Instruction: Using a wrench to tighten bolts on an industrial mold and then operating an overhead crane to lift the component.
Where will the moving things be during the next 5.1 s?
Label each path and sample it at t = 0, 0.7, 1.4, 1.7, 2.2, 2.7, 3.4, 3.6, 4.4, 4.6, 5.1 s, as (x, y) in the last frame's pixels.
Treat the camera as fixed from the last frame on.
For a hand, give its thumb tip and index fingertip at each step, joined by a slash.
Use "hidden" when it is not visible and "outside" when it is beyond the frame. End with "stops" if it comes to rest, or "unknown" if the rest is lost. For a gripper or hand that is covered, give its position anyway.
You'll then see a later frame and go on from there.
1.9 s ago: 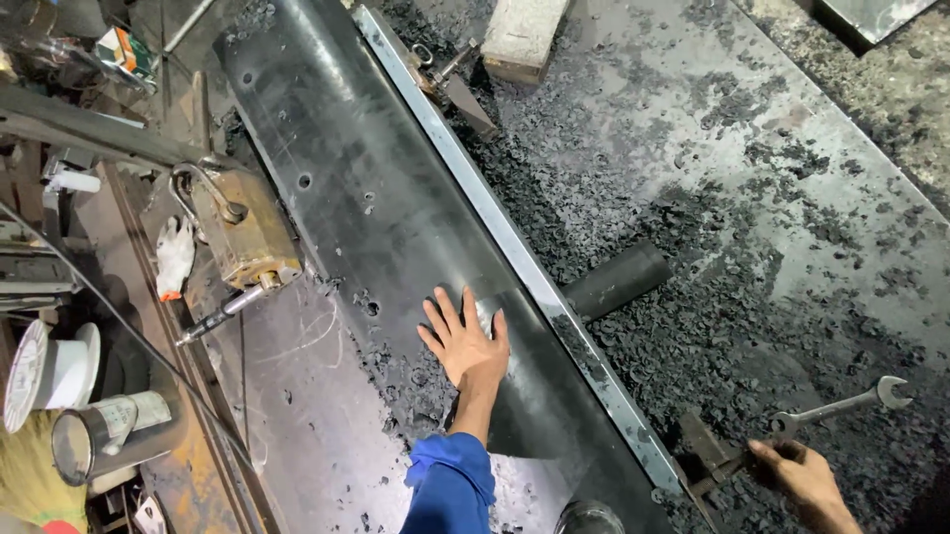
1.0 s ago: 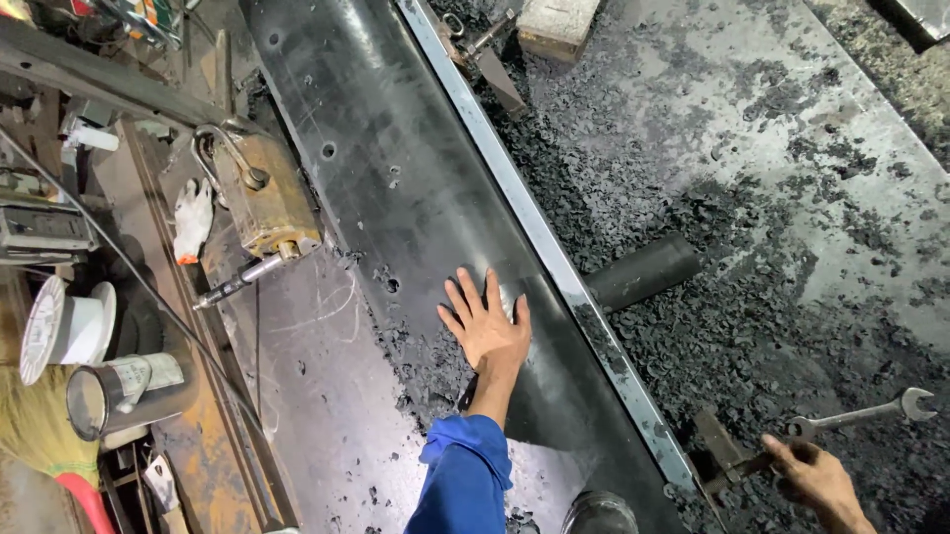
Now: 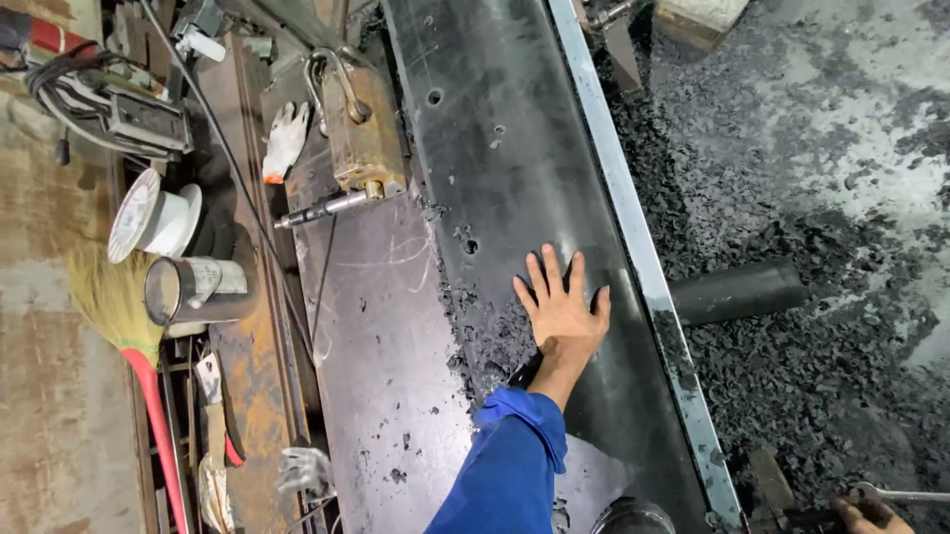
dark threaded clamp bolt: (805, 521) (823, 515) (819, 511) (820, 520) (828, 526) (819, 523) (824, 512) (828, 519) (809, 514) stops
left hand: (605, 288)/(576, 250) (606, 288)/(578, 250) (520, 254)/(482, 230) (487, 262)/(468, 242) (481, 237)/(476, 247) (510, 301)/(474, 270) (676, 386)/(661, 340) (649, 354)/(631, 315) (647, 360)/(641, 329) stops
right hand: (840, 495)/(849, 495) (851, 500)/(846, 496) (855, 503)/(857, 505) (846, 497)/(858, 507) (851, 502)/(863, 511) (843, 501)/(845, 509) (859, 496)/(870, 504) (870, 500)/(867, 501) (843, 496)/(852, 499) (846, 494)/(842, 494) (838, 490)/(854, 504)

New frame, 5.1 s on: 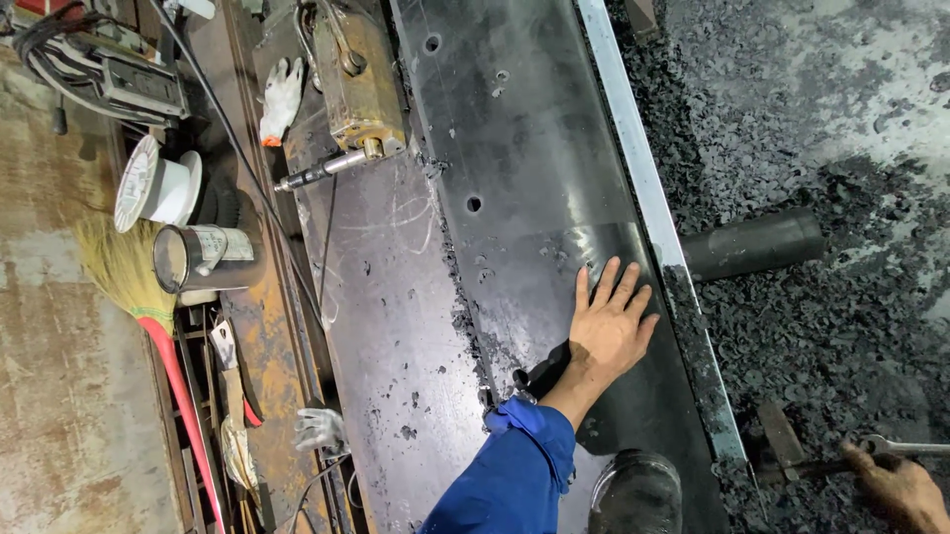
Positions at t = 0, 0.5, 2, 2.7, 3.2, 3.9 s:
right hand: (846, 445)/(861, 458) (842, 449)/(842, 450) (889, 445)/(874, 435) (848, 453)/(856, 467) (841, 453)/(845, 461) (853, 458)/(854, 465)

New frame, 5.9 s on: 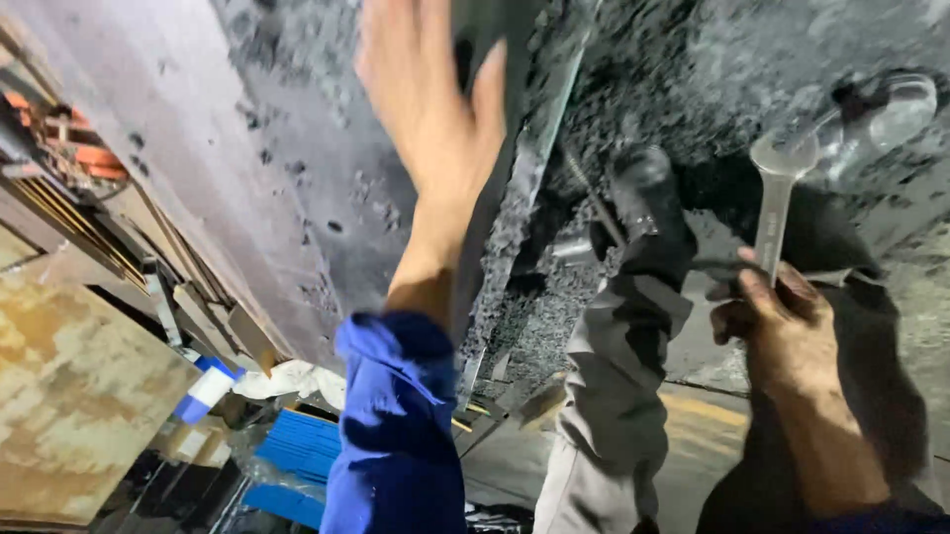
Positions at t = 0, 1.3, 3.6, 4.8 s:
steel open-ended wrench: (772, 230) hidden (533, 384) (540, 399)
dark threaded clamp bolt: hidden hidden (503, 382) (474, 402)
left hand: (456, 109)/(386, 56) (409, 349)/(378, 344) (403, 325)/(368, 325) (401, 346)/(380, 350)
right hand: (745, 279)/(741, 261) (527, 441)/(529, 426) (519, 394)/(529, 392) (536, 409)/(542, 400)

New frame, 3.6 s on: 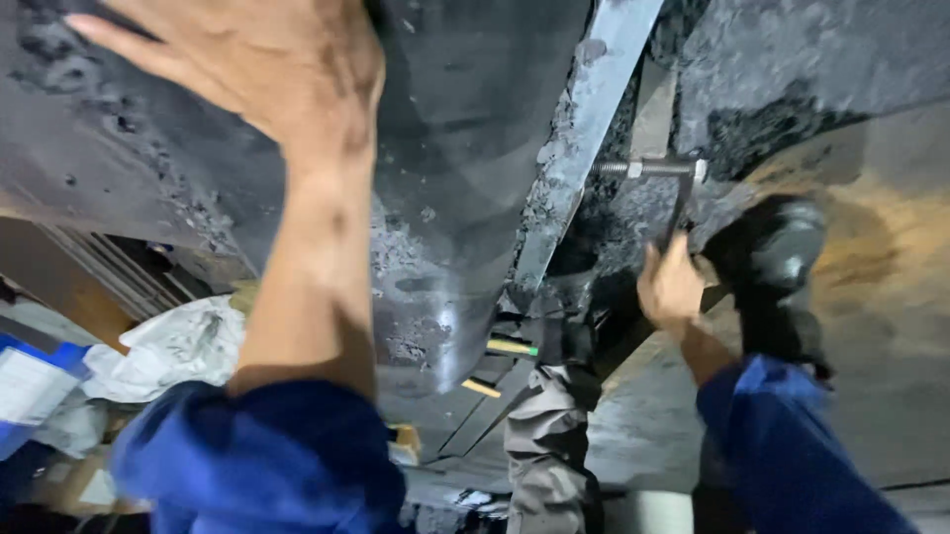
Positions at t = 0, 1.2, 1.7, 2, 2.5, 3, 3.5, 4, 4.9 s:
steel open-ended wrench: (680, 215) (792, 177) (768, 183) (768, 205) (682, 235) (718, 179) (676, 203) (740, 174) (935, 148)
dark threaded clamp bolt: (650, 168) (621, 171) (609, 175) (613, 177) (671, 166) (670, 175) (651, 192) (660, 199) (660, 199)
left hand: outside (304, 16)/(220, 37) unknown
right hand: (647, 245)/(672, 237) (817, 190)/(832, 158) (799, 215)/(844, 204) (794, 215)/(805, 219) (662, 259)/(671, 263) (719, 190)/(728, 176) (673, 213)/(689, 204) (748, 212)/(761, 164) (910, 145)/(908, 134)

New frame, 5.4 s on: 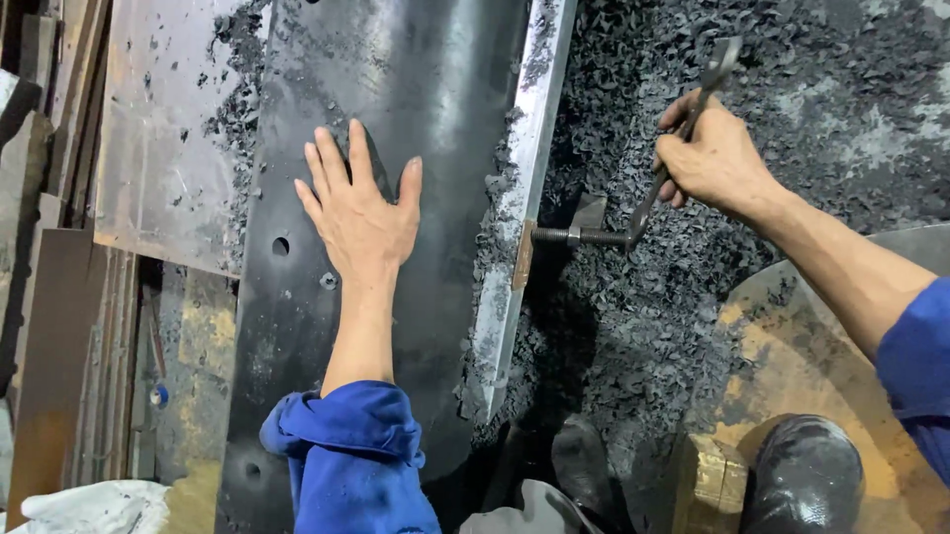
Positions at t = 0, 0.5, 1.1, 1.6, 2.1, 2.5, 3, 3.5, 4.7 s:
steel open-ended wrench: (680, 141) (667, 142) (613, 277) (634, 339) (717, 119) (678, 128) (660, 144) (634, 317) (682, 128)
right hand: (665, 144)/(667, 128) (647, 159)/(645, 152) (601, 317)/(607, 307) (645, 370)/(627, 360) (717, 54)/(703, 74) (673, 86)/(667, 104) (655, 108)/(659, 133) (639, 359)/(632, 359) (687, 83)/(686, 92)

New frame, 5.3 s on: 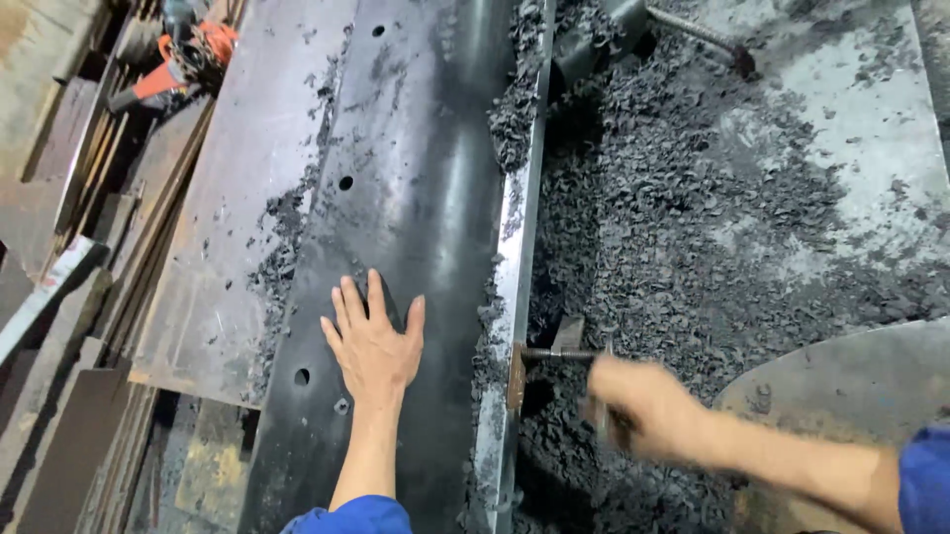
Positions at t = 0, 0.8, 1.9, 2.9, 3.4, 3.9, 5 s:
steel open-ended wrench: (609, 398) (642, 434) (642, 274) (631, 273) (648, 443) stops
right hand: (591, 416)/(605, 404) (671, 479)/(673, 475) (635, 243)/(637, 260) (617, 269)/(624, 268) (632, 472)/(645, 462) (612, 363)/(610, 346) (611, 349)/(609, 347)

